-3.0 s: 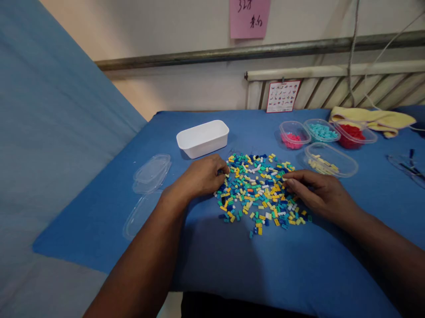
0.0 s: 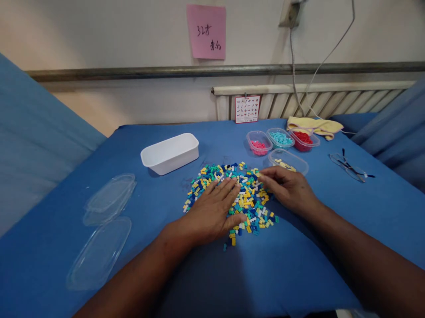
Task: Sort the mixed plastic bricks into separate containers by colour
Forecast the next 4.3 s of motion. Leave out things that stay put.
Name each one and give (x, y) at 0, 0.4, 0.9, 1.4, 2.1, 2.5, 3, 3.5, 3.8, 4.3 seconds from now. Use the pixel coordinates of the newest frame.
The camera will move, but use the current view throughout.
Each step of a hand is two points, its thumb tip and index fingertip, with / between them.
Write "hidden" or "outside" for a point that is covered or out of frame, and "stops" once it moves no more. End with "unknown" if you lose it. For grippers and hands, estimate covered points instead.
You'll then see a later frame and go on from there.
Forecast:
small cream brick: (259, 175) (304, 143) (296, 148) (294, 150) (293, 153) hidden hidden hidden hidden hidden
small cream brick: hidden hidden hidden hidden hidden hidden hidden hidden (258, 193) (292, 152)
left hand: (247, 217)/(241, 187) (211, 176)/(208, 165) (186, 156)/(203, 161) (174, 152)/(201, 160) (177, 152)/(202, 160) (179, 153)/(202, 161) (181, 154)/(203, 160) stops
right hand: (261, 178)/(259, 176) (311, 147)/(301, 149) (300, 152)/(295, 150) (297, 154)/(294, 150) (295, 157)/(290, 152) (295, 157)/(289, 154) (264, 197)/(257, 196) (264, 197)/(264, 198) (265, 198)/(264, 201) (292, 157)/(291, 153)

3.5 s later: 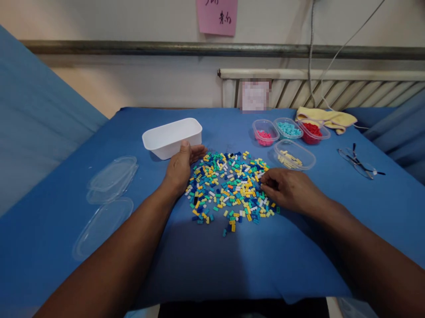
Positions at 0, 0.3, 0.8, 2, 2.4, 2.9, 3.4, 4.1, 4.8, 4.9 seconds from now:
small cream brick: hidden (259, 183) (299, 143) hidden hidden hidden hidden hidden hidden hidden
left hand: (185, 138)/(206, 148) (187, 139)/(207, 148) (184, 138)/(206, 148) (200, 148)/(209, 151) (189, 141)/(206, 151) (191, 142)/(206, 151) (193, 144)/(207, 152) (233, 187)/(228, 167) (226, 182)/(224, 165) (223, 178)/(220, 162)
right hand: (265, 187)/(265, 188) (266, 188)/(264, 191) (299, 147)/(298, 144) (247, 230)/(233, 190) (246, 260)/(224, 208) (251, 195)/(245, 170) (244, 246)/(224, 203) (244, 217)/(235, 180) (249, 214)/(239, 179) (248, 216)/(238, 181)

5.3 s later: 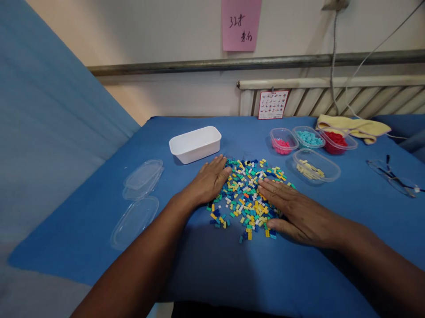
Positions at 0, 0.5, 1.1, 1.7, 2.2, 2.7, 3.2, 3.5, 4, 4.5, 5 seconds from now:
clear container of cream bricks: (315, 167) (315, 167) (315, 167) (315, 167) (315, 167) (315, 167) (315, 167) (315, 167) (312, 166) (309, 165) (301, 166)
left hand: (232, 170)/(228, 160) (238, 184)/(234, 166) (244, 189)/(241, 171) (240, 177)/(236, 161) (226, 169)/(226, 159) (227, 167)/(227, 160) (191, 142)/(216, 148) (189, 141)/(218, 148) (195, 141)/(220, 149) (196, 139)/(219, 149) (199, 139)/(219, 149)
right hand: (267, 227)/(257, 190) (267, 256)/(246, 209) (255, 268)/(238, 214) (268, 219)/(258, 185) (277, 197)/(264, 177) (264, 252)/(243, 232) (266, 253)/(245, 232) (270, 235)/(251, 220) unknown

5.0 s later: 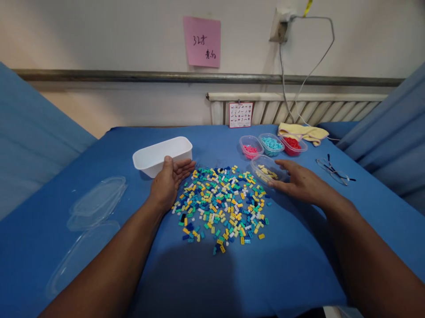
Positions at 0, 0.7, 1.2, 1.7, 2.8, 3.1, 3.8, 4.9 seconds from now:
clear container of cream bricks: (269, 171) (259, 171) (233, 151) stops
left hand: (169, 154)/(192, 162) (175, 156)/(196, 163) (181, 160)/(200, 166) (184, 164)/(203, 168) (225, 210)/(225, 188) (213, 191)/(213, 179) (208, 194)/(214, 188) (196, 187)/(203, 184)
right hand: (271, 183)/(273, 162) (274, 185)/(272, 182) (238, 158)/(238, 156) (247, 173)/(247, 170) (239, 207)/(232, 182) (235, 204)/(228, 182) (234, 216)/(223, 194) (265, 187)/(257, 191)

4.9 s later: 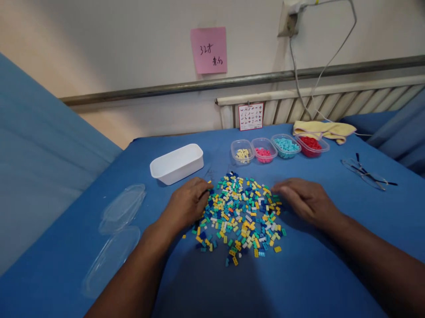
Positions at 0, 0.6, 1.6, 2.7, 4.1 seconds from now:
small yellow brick: (210, 182) (210, 182) (209, 186) (205, 191) hidden
left hand: (208, 193)/(215, 189) (210, 188)/(212, 188) (203, 190)/(212, 185) (203, 203)/(206, 200) (204, 203)/(207, 205)
right hand: (280, 193)/(271, 197) (279, 182)/(275, 185) (279, 185)/(275, 188) stops

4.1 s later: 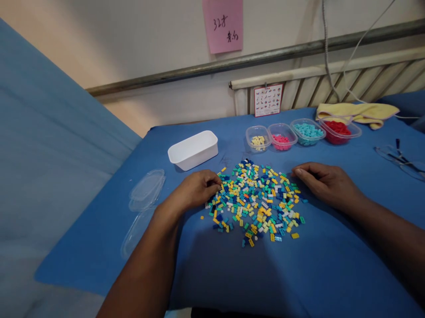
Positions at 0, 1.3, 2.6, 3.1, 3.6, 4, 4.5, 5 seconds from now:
white plastic tub: (193, 150) (193, 150) (216, 143) (261, 170) (200, 139) (208, 148) stops
left hand: (218, 187)/(221, 188) (215, 190)/(223, 188) (207, 165)/(211, 161) (239, 184)/(247, 179) (196, 159)/(199, 152) (200, 162)/(207, 156) (218, 174)/(216, 177) (215, 173)/(217, 170)
right hand: (296, 173)/(292, 177) (296, 173)/(292, 177) (296, 174)/(291, 172) (295, 196)/(282, 184) (299, 178)/(291, 165) (302, 168)/(298, 161) (300, 171)/(295, 165) (298, 171)/(294, 166)

